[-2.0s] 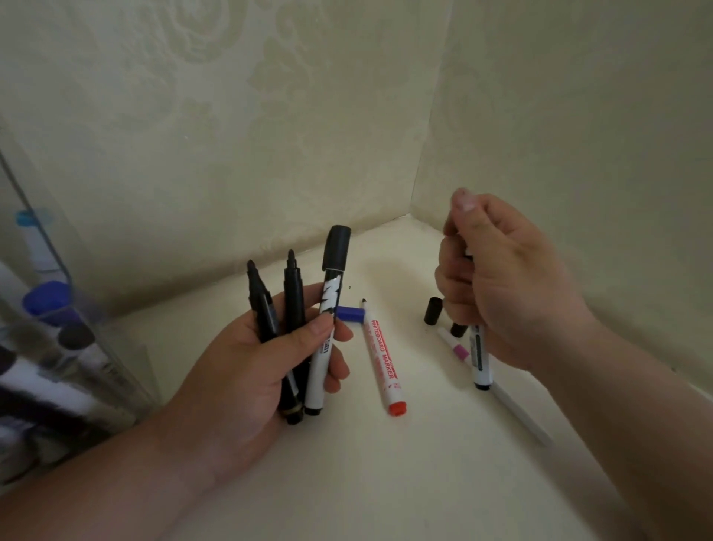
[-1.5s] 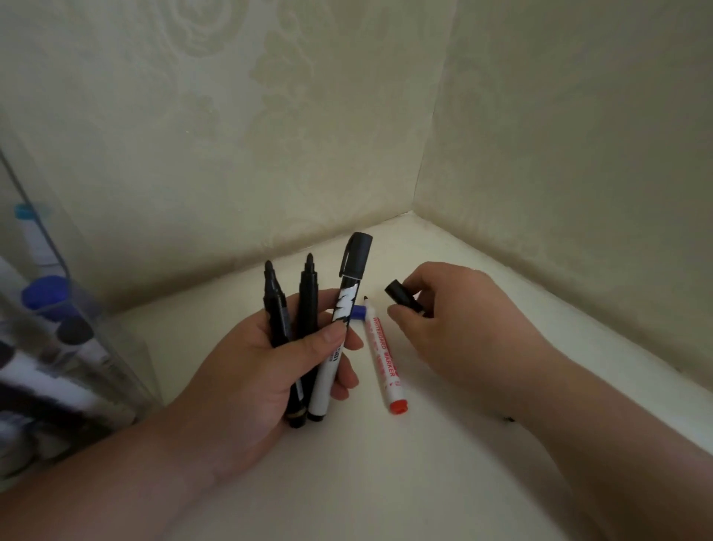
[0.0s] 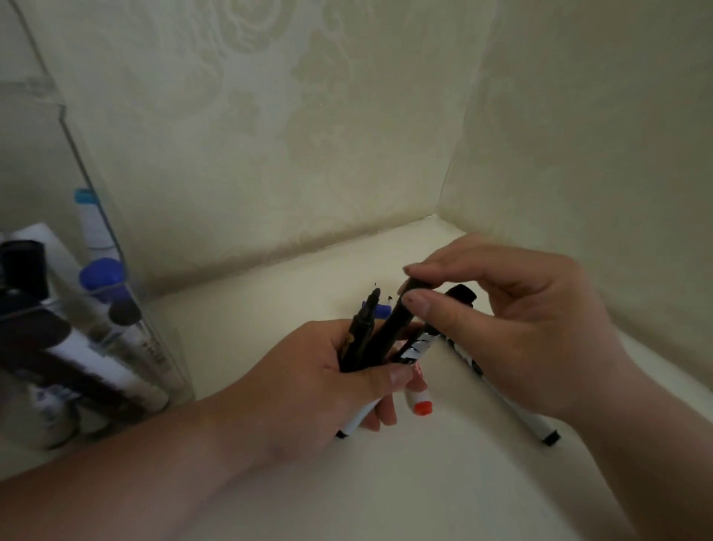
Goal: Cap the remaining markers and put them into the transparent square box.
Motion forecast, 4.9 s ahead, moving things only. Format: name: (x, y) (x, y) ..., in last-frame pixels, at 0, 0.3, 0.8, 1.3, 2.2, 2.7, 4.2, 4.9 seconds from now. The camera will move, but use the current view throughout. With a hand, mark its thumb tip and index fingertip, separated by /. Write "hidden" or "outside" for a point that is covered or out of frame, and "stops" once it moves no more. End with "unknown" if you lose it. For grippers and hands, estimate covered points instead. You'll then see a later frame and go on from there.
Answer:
black marker cap: (462, 313) (462, 313) (462, 313) (462, 313) (392, 282) (377, 301) (380, 296) (368, 291)
black marker cap: (412, 293) (403, 297) (404, 292) (395, 289) hidden hidden (412, 307) (469, 244)
black marker cap with clip: (459, 297) (443, 305) (441, 303) (439, 294) (454, 293) (450, 296) (455, 337) (451, 323)
left hand: (403, 366)/(416, 372) (403, 363)/(415, 373) (410, 359)/(412, 377) (404, 359)/(417, 344) (404, 360)/(413, 369) (401, 359)/(413, 369) (405, 381)/(420, 394) (401, 371)/(423, 370)
right hand: (418, 296)/(411, 269) (395, 323)/(401, 279) (402, 305)/(400, 274) (490, 228)/(490, 198) (403, 282)/(410, 255) (394, 299)/(392, 294) (417, 295)/(415, 279) (459, 258)/(451, 237)

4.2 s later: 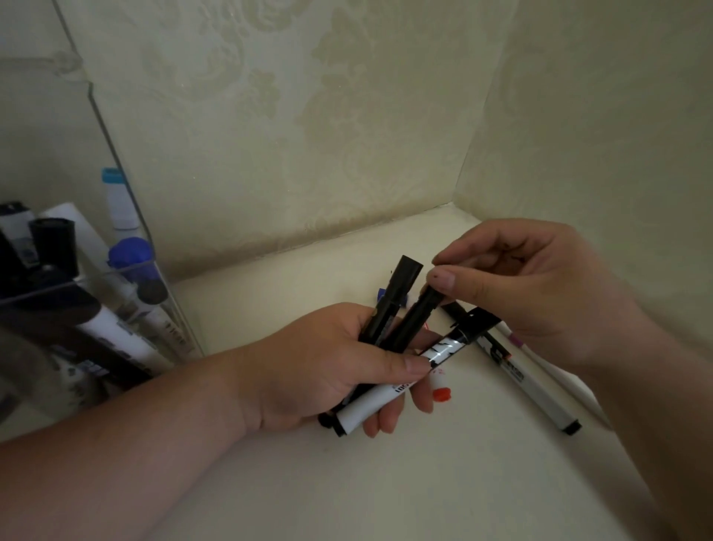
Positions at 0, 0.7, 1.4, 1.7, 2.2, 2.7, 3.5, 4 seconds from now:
bunch of markers: (390, 348) (387, 344) (378, 339) (381, 343) (397, 349) (400, 351) (374, 337) (367, 323)
black marker cap: (402, 280) (388, 276) (370, 270) (375, 275) (399, 288) (405, 292) (362, 268) (343, 256)
black marker cap: (433, 292) (492, 230) (556, 238) (587, 242) hidden hidden hidden hidden
black marker cap with clip: (478, 323) (473, 309) (458, 288) (540, 214) (479, 256) (473, 276) (541, 203) (482, 286)
left hand: (426, 366)/(441, 379) (422, 356)/(443, 356) (414, 352)/(445, 319) (415, 356)/(444, 337) (433, 369)/(460, 348) (438, 376)/(464, 344) (411, 341)/(435, 316) (414, 335)/(419, 288)
right hand: (443, 278)/(438, 264) (483, 243)/(475, 222) (466, 267)/(460, 284) (550, 198)/(536, 216) (515, 242)/(477, 237) (508, 254)/(487, 247) (545, 191)/(554, 193) (475, 279)/(474, 267)

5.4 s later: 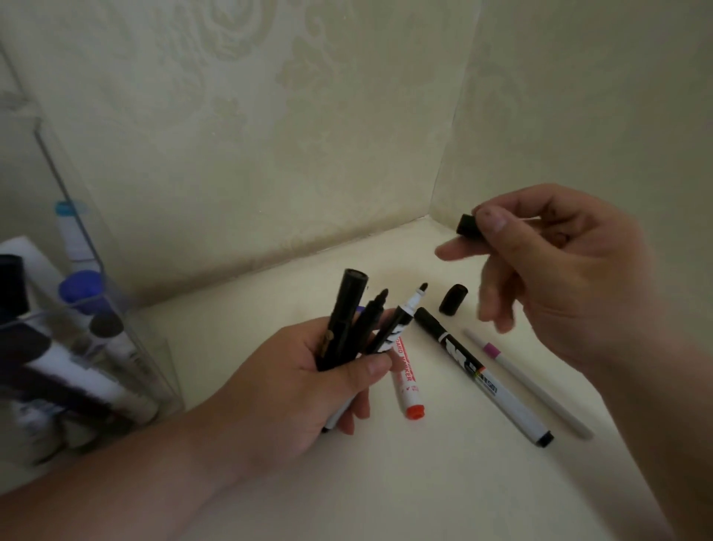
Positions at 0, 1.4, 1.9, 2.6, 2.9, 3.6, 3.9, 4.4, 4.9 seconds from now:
bunch of markers: (354, 348) (343, 349) (358, 353) (282, 314) (298, 317) (326, 322) (347, 333) stops
blue marker cap: (361, 310) (361, 310) (361, 310) (361, 310) (361, 310) (405, 222) (388, 275) stops
black marker cap: (350, 294) (338, 285) (362, 297) (249, 256) (268, 258) (315, 270) (345, 283) (353, 288) (346, 285)
black marker cap: (471, 226) (468, 234) (417, 272) (484, 234) (480, 231) (467, 222) (453, 253) (455, 259) (461, 276)
left hand: (386, 357)/(396, 348) (377, 345)/(381, 375) (389, 363)/(377, 402) (316, 295)/(329, 309) (330, 295)/(339, 311) (352, 315)/(361, 350) (368, 329)/(370, 353) stops
right hand: (490, 213)/(480, 223) (476, 241)/(475, 219) (420, 275)/(428, 249) (453, 234)/(458, 253) (399, 288)/(378, 292) (404, 227)/(404, 231) (396, 267)/(388, 262) (386, 260)/(382, 265) (395, 262)/(372, 259)

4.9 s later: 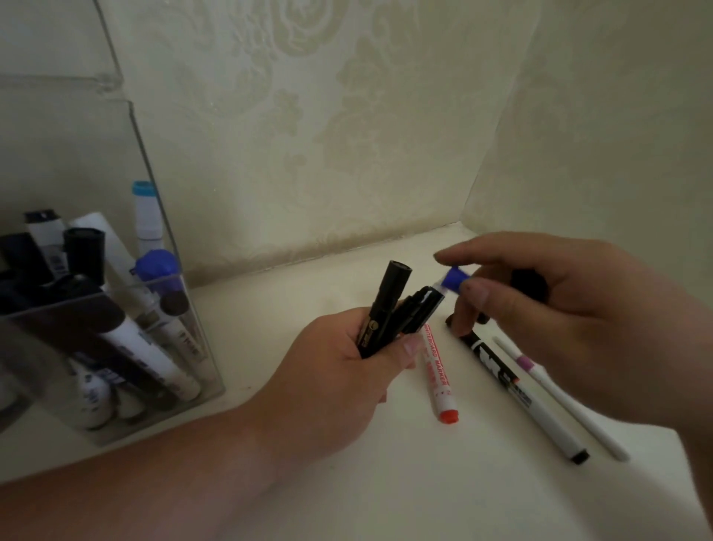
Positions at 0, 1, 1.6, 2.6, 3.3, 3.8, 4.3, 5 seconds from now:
bunch of markers: (387, 332) (382, 327) (377, 325) (372, 331) (361, 323) (384, 332) (388, 337) (386, 339)
blue marker cap: (457, 280) (398, 291) (396, 284) (432, 280) (414, 243) (455, 258) hidden hidden
black marker cap: (392, 284) (386, 278) (380, 275) (367, 277) (341, 261) (376, 278) (388, 287) (390, 287)
black marker cap: (529, 286) (465, 283) (469, 292) (497, 278) (521, 267) (483, 278) (444, 283) (427, 282)
left hand: (412, 332)/(410, 357) (404, 329)/(402, 355) (408, 326)/(403, 362) (407, 329)/(404, 335) (395, 322)/(408, 341) (419, 341)/(419, 341) (418, 348)/(417, 350) (420, 348)/(418, 349)
right hand: (462, 267)/(433, 261) (410, 262)/(432, 288) (400, 279)/(418, 286) (431, 266)/(452, 282) (520, 257)/(512, 249) (446, 287)/(459, 266) (447, 274)/(465, 281) (428, 278)/(446, 274)

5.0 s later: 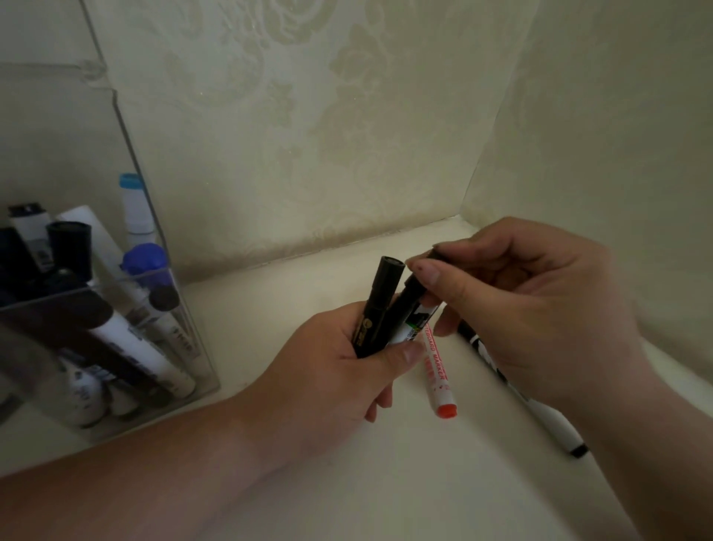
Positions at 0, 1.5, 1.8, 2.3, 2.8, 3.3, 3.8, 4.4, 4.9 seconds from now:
bunch of markers: (383, 332) (364, 324) (376, 325) (386, 330) (385, 330) (351, 307) (347, 304) (361, 313) (367, 320)
red and white marker: (436, 364) (436, 364) (436, 364) (436, 364) (436, 364) (436, 364) (395, 344) (392, 358) (391, 365)
blue marker cap: hidden (437, 244) (448, 258) (455, 278) (412, 249) (373, 222) (352, 223) (381, 233) (400, 238)
black marker cap: (387, 280) (346, 264) (369, 269) (389, 281) (383, 282) (336, 255) (333, 254) (354, 261) (359, 267)
black marker cap: (423, 274) hidden hidden (499, 287) (493, 285) (462, 312) (434, 336) hidden hidden
black marker cap with clip: hidden (484, 299) (508, 226) (423, 275) (427, 276) hidden hidden hidden (446, 303)
left hand: (417, 341)/(416, 343) (409, 324)/(415, 285) (411, 332)/(424, 298) (419, 341)/(420, 346) (417, 342)/(416, 353) (377, 301)/(387, 285) (396, 299)/(388, 300) (410, 334)/(400, 317) (420, 336)/(402, 320)
right hand: (425, 270)/(443, 266) (481, 295)/(476, 284) (516, 208)/(526, 209) (414, 279)/(427, 267) (409, 282)/(437, 266) (428, 308)/(450, 317) (376, 337)/(393, 348) (433, 307)/(482, 325) (423, 256)/(446, 287)

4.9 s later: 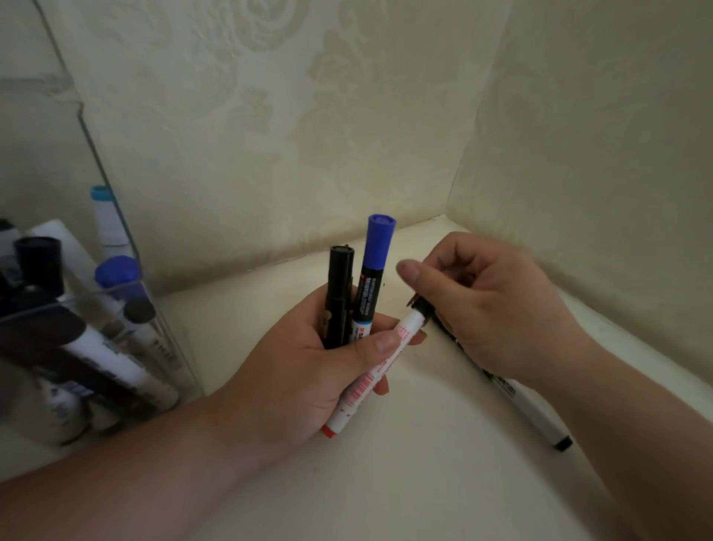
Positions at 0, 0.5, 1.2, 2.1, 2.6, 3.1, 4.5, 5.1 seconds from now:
bunch of markers: (349, 323) (345, 327) (345, 323) (345, 327) (343, 339) (347, 325) (372, 334) (371, 336)
red and white marker: (373, 368) (365, 376) (368, 366) (363, 379) (349, 410) (364, 366) (370, 392) (366, 398)
blue marker cap: (379, 241) (392, 253) (395, 238) (391, 249) (392, 278) (395, 242) (441, 267) (451, 279)
black marker cap: (340, 271) (337, 269) (333, 265) (337, 269) (346, 281) (355, 265) (375, 283) (374, 282)
black marker cap: hidden hidden (479, 283) (424, 313) (409, 347) (421, 294) (430, 317) (439, 337)
black marker cap with clip: (423, 305) (417, 311) (442, 346) stops
left hand: (401, 338)/(385, 322) (393, 345)/(382, 325) (393, 336)/(388, 319) (402, 355)/(384, 340) (410, 369)/(380, 364) (405, 337)/(390, 341) (422, 338)/(392, 389) (428, 352)/(384, 401)
right hand: (402, 258)/(426, 288) (417, 294)/(409, 294) (479, 301)/(450, 289) (430, 316)/(421, 309) (408, 340)/(430, 350) (408, 281)/(416, 293) (438, 257)/(435, 247) (459, 271)/(443, 270)

